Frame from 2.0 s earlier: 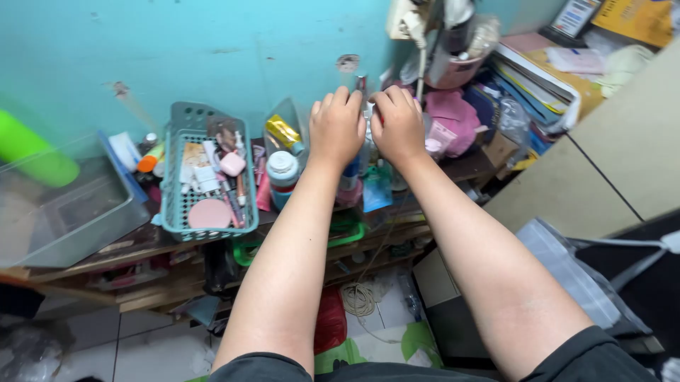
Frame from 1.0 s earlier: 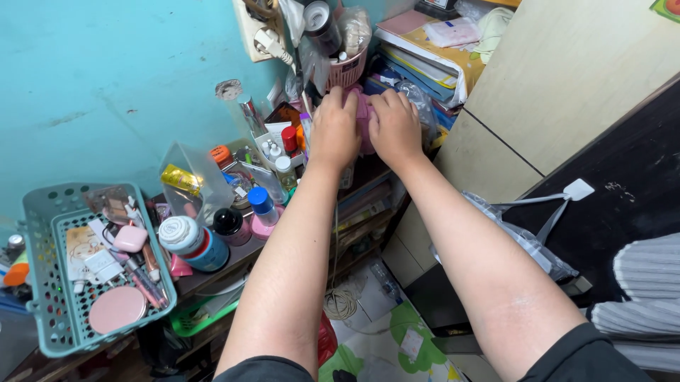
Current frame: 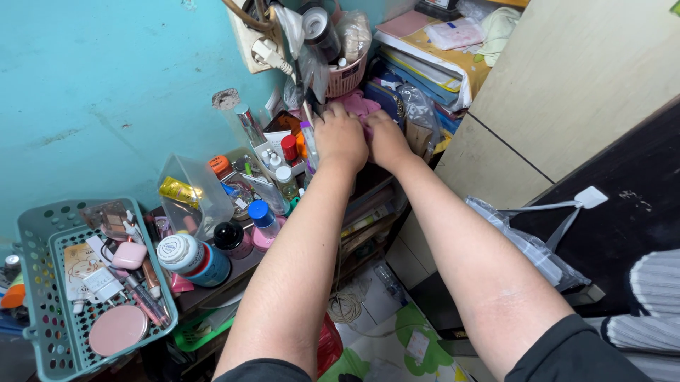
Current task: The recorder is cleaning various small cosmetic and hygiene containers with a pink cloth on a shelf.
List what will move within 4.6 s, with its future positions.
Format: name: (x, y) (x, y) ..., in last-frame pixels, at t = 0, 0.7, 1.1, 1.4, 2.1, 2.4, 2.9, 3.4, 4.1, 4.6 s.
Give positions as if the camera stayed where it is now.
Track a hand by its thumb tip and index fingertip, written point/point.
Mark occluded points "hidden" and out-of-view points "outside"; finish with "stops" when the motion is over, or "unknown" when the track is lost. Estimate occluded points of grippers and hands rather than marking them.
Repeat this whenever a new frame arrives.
pink cloth: (358, 106) (371, 101) (382, 93) (380, 64) (310, 98) (227, 132) (194, 145) (186, 157) (216, 177) (195, 183)
blue powder bottle with white cap: (194, 260) (194, 260) (194, 260) (194, 260) (194, 260) (194, 260) (194, 260) (174, 258) (86, 240) (112, 216)
left hand: (353, 131)/(346, 119) (353, 123)/(345, 88) (361, 133)/(340, 84) (374, 125)/(340, 67) (295, 110)/(307, 98) (202, 133)/(212, 126) (179, 193)/(158, 178) (195, 260)/(183, 224) (74, 207)/(84, 192) (76, 181)/(105, 173)
right hand: (369, 132)/(363, 122) (379, 100)/(381, 74) (402, 72)/(396, 67) (418, 44)/(418, 25) (328, 58)/(309, 54) (236, 112)/(211, 85) (202, 126)/(190, 122) (190, 153)/(181, 135) (201, 137)/(189, 126) (181, 153)/(155, 155)

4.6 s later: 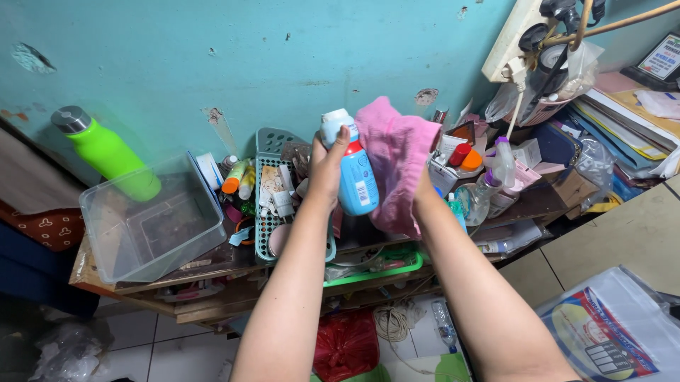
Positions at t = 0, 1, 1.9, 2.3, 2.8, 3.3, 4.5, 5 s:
pink cloth: (397, 161) (369, 159) (367, 148) (360, 123) (374, 140) (378, 139) (381, 171) (369, 163)
blue powder bottle with white cap: (351, 163) (342, 149) (340, 148) (355, 196) (351, 199) (348, 172) (342, 148) (339, 129)
left hand: (344, 127)/(341, 127) (340, 127)/(339, 131) (331, 120)/(342, 116) (330, 129)/(340, 122) (350, 142)/(349, 151) (318, 129)/(340, 139) (311, 140)/(341, 144) (303, 141)/(340, 128)
right hand: (404, 133)/(377, 127) (349, 160)/(345, 159) (342, 169)/(336, 161) (341, 137)/(334, 128) (355, 130)/(359, 142) (366, 157)/(364, 148) (374, 160)/(369, 168) (348, 188)/(346, 170)

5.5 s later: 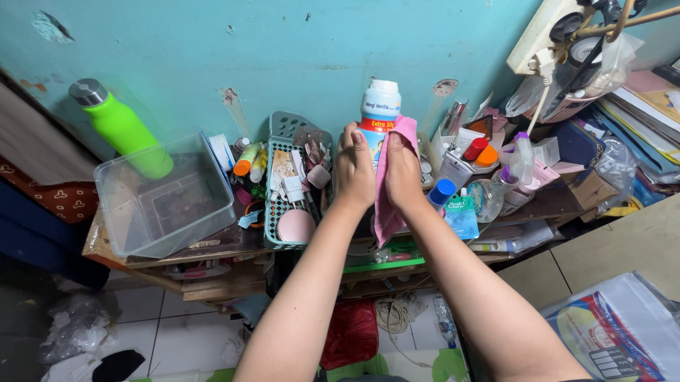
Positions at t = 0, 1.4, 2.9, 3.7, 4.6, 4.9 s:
pink cloth: (393, 170) (404, 128) (382, 210) (396, 158) (389, 169) (391, 149)
blue powder bottle with white cap: (377, 125) (375, 162) (372, 130) (360, 127) (366, 123) (374, 116)
left hand: (354, 133)/(363, 126) (369, 149)/(363, 138) (385, 147)/(368, 123) (355, 141)/(363, 129) (351, 130)/(365, 127) (332, 138)/(370, 121)
right hand: (398, 137)/(372, 145) (392, 114)/(383, 109) (379, 178)/(379, 172) (372, 177)/(371, 168) (365, 201)/(362, 184) (368, 188)/(365, 174)

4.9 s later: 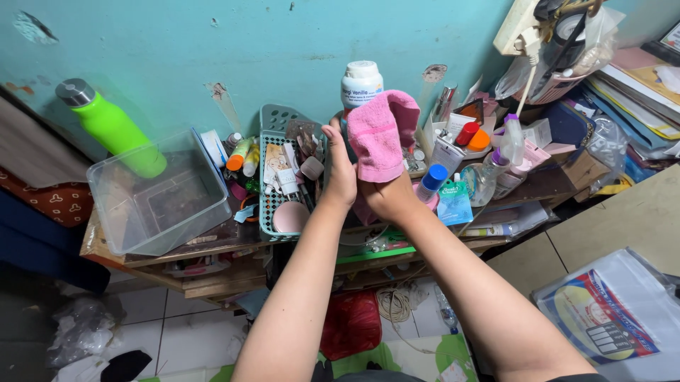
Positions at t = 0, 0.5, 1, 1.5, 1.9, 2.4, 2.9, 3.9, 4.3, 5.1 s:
pink cloth: (380, 135) (379, 104) (388, 131) (387, 137) (391, 129) (386, 167) (388, 175) (395, 192) (388, 200) (286, 174)
blue powder bottle with white cap: (360, 101) (363, 120) (365, 139) (365, 176) (369, 126) (366, 120) (367, 116) (388, 111) (377, 112) (215, 145)
left hand: (319, 125)/(357, 107) (354, 144)/(355, 131) (353, 141)/(355, 131) (348, 139)/(369, 164) (348, 136)/(364, 156) (336, 133)/(344, 122) (329, 129)/(339, 122) (396, 116)/(377, 96) (389, 117)/(365, 92) (239, 139)/(212, 125)
right hand: (359, 175)/(355, 161) (361, 133)/(361, 99) (393, 99)/(393, 97) (391, 84)/(384, 92) (392, 78)/(385, 94) (386, 113)/(368, 125) (362, 163)/(360, 147) (393, 149)/(383, 144) (384, 157)/(378, 160) (263, 147)/(274, 141)

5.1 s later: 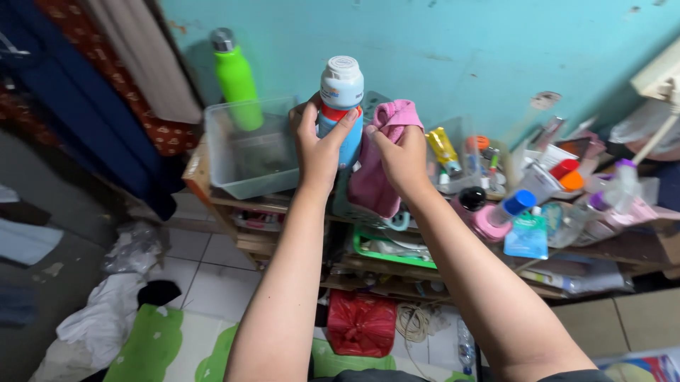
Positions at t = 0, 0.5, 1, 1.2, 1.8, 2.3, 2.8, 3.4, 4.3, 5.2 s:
pink cloth: (380, 159) (325, 144) (313, 166) (314, 167) (312, 158) (312, 163) (310, 158) (363, 156) (485, 225) (492, 227)
blue powder bottle with white cap: (341, 111) (264, 113) (251, 120) (241, 116) (242, 120) (232, 123) stops
left hand: (355, 114)/(335, 95) (271, 114)/(256, 93) (266, 122)/(246, 101) (252, 120)/(231, 95) (246, 116)/(224, 90) (232, 119)/(213, 90) (244, 110)/(223, 84) (344, 112)/(342, 100) (465, 183)/(471, 176) (483, 208)/(473, 187)
right hand: (369, 128)/(379, 126) (291, 122)/(303, 110) (270, 129)/(281, 112) (284, 128)/(292, 121) (284, 111)/(296, 112) (289, 114)/(300, 115) (288, 109)/(298, 111) (369, 100)/(367, 101) (503, 173)/(495, 174) (511, 182)/(500, 183)

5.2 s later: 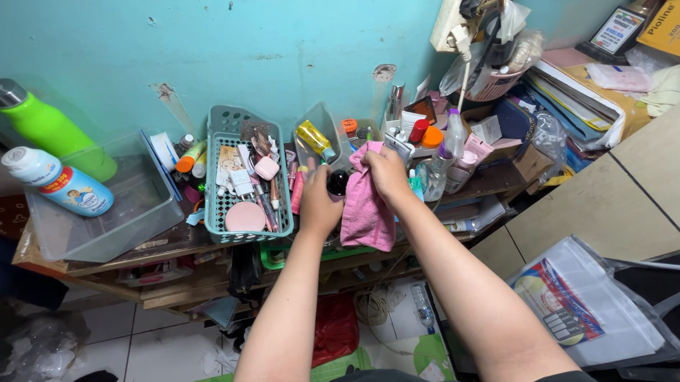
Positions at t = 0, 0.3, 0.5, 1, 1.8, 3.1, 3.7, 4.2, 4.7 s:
pink cloth: (367, 202) (358, 181) (341, 165) (309, 127) (299, 146) (299, 140) (308, 153) (313, 191) (318, 216)
pink-labeled bottle with black cap: (337, 186) (315, 166) (305, 153) (292, 136) (308, 176) (281, 138) (283, 143) (295, 135) (292, 138)
left hand: (350, 188)/(331, 172) (319, 157)/(300, 142) (289, 140)/(297, 130) (262, 131)/(296, 129) (286, 145)/(285, 133) (252, 132)/(279, 132) (247, 138)/(273, 129) (271, 124)/(296, 126) (285, 129)/(293, 123)
right hand: (367, 155)/(360, 159) (372, 145)/(365, 144) (353, 148)/(344, 134) (296, 160)/(295, 144) (289, 138)/(290, 142) (282, 163)/(290, 137) (296, 162)/(296, 146) (304, 142)/(310, 124) (317, 139)/(298, 144)

